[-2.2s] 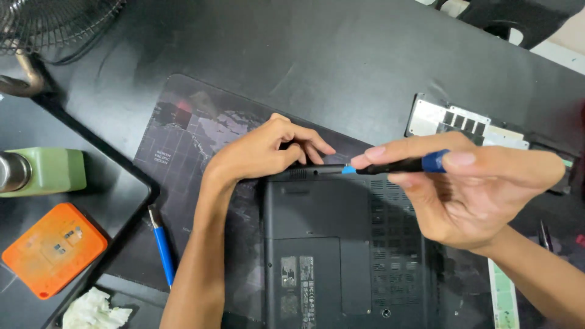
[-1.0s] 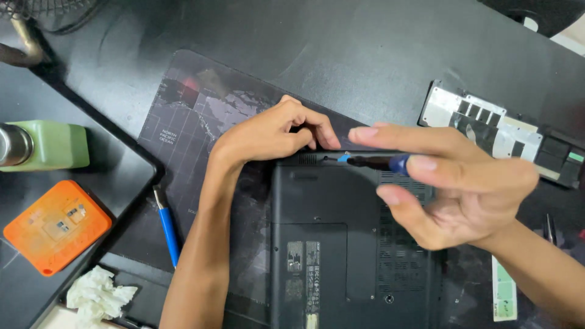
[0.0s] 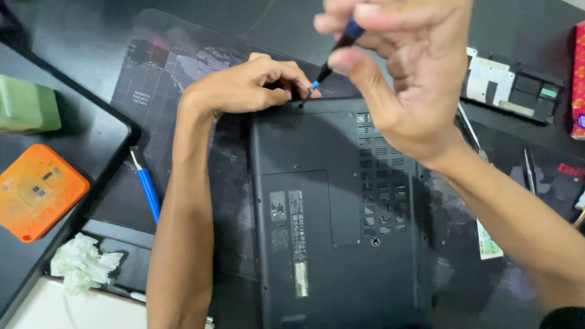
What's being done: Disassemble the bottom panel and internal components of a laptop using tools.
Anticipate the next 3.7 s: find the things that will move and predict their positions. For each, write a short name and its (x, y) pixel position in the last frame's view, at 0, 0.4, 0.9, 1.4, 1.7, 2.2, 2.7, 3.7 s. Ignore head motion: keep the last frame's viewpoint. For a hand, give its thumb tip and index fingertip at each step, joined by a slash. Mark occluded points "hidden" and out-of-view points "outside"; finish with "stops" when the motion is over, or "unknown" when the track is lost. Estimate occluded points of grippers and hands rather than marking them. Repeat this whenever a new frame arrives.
black laptop: (338, 218) (332, 216) (319, 209) (339, 212) (335, 200) (327, 169) (320, 161) (320, 161)
black and blue precision screwdriver: (331, 64) (335, 66) (317, 84) (469, 296) (501, 299) (466, 280) outside outside
left hand: (286, 98)/(312, 92) (291, 103)/(316, 91) (283, 95)/(271, 93) (337, 126)/(323, 95) (341, 119)/(325, 91) (396, 101)/(411, 65) (493, 177)/(524, 169) (499, 191)/(500, 182)
right hand: (342, 60)/(378, 23) (341, 48)/(373, 27) (333, 75)/(321, 57) (434, 326)/(437, 247) (443, 307)/(421, 266) (427, 291)/(440, 233) outside outside

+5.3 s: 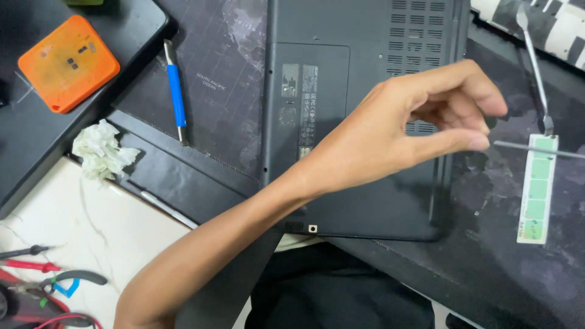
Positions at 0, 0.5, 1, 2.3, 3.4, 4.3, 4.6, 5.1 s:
left hand: (482, 145)/(486, 120) (432, 124)/(444, 70) (433, 122)/(449, 68) (432, 95)/(468, 60) outside outside outside outside

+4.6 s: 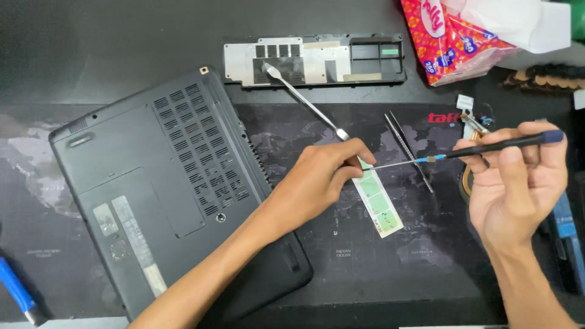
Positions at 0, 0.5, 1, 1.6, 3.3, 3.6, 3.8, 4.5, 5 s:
black laptop: (178, 201) (178, 201) (201, 200) (214, 213) (204, 217) (208, 220) (245, 220) (268, 197) (288, 188)
black and blue precision screwdriver: (466, 152) (426, 112) (353, 116) (339, 173) hidden (416, 209) (369, 160) (383, 159) (411, 150)
left hand: (362, 171)/(367, 159) (213, 83)/(174, 46) (154, 60)/(141, 83) (211, 87)/(192, 98) (15, 76)/(111, 115) (30, 74)/(111, 114) (30, 69)/(113, 101) (107, 299)/(123, 273) outside/(148, 282)
right hand: (506, 153)/(517, 146) (462, 105)/(454, 100) (386, 106)/(381, 90) (348, 174)/(333, 155) unknown

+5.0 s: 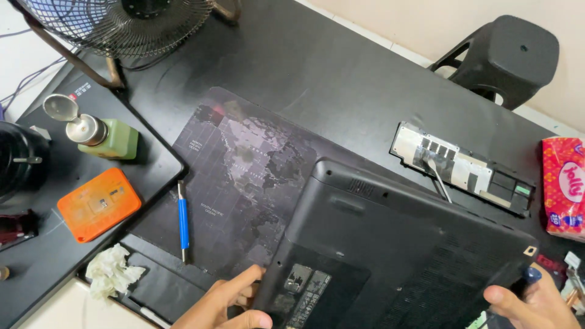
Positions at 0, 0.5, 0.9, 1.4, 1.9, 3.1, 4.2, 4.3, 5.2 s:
black laptop: (388, 260) (400, 254) (387, 215) (376, 196) (357, 197) (303, 218) stops
black and blue precision screwdriver: (521, 288) (502, 278) (484, 246) (468, 221) (447, 217) (421, 206) (371, 252) (364, 248) (369, 235)
left hand: (268, 323)/(274, 279) outside/(272, 286) (243, 272)/(271, 264) (203, 231)/(260, 230) (229, 236)/(258, 217) (243, 235)/(225, 219) (344, 256)/(349, 246) (329, 247)/(334, 242) (343, 238)/(352, 235)
right hand: (490, 291)/(500, 285) (494, 260)/(495, 257) (483, 212)/(497, 241) (463, 181)/(469, 207) (434, 177)/(451, 200) (384, 178)/(385, 158) (374, 268)/(357, 260) (338, 250)/(342, 248) (364, 243)/(372, 232)

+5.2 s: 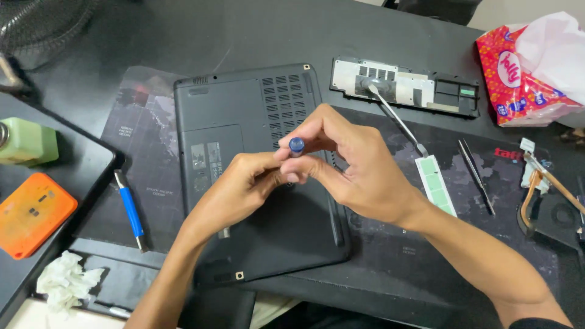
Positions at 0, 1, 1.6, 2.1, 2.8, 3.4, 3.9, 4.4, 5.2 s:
black and blue precision screwdriver: (295, 152) (300, 164) (291, 171) (298, 175) (296, 182) (289, 165) (239, 137) (195, 126) (363, 133)
left hand: (290, 174)/(299, 169) (279, 184)/(303, 165) (300, 185)/(300, 167) (301, 198)/(292, 159) (298, 186)/(287, 163) (293, 193)/(292, 162) (262, 159)/(257, 148) (202, 126)/(208, 117) (380, 154)/(382, 144)
right hand: (292, 161)/(298, 148) (301, 174)/(305, 154) (302, 185)/(286, 165) (297, 195)/(288, 175) (288, 203)/(280, 192) (300, 174)/(288, 152) (312, 132)/(302, 112) (306, 185)/(291, 171) (532, 169)/(530, 161)

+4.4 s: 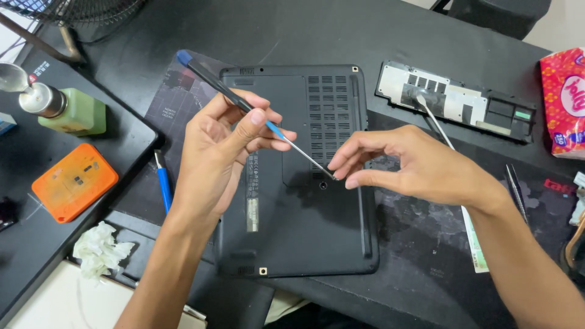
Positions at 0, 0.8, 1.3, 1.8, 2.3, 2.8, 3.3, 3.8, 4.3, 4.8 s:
black and blue precision screwdriver: (251, 111) (415, 140) (562, 171) outside outside outside outside outside (574, 199) (390, 153)
left hand: (259, 112)/(264, 104) (429, 163)/(433, 153) (571, 193)/(575, 185) outside (501, 200)/(499, 192) (502, 196)/(496, 186) (484, 201)/(493, 195) (517, 201)/(519, 195) (491, 205)/(500, 161) (322, 155)/(317, 111)
right hand: (350, 185)/(335, 169) outside outside outside outside outside outside outside outside (406, 151)/(456, 127)

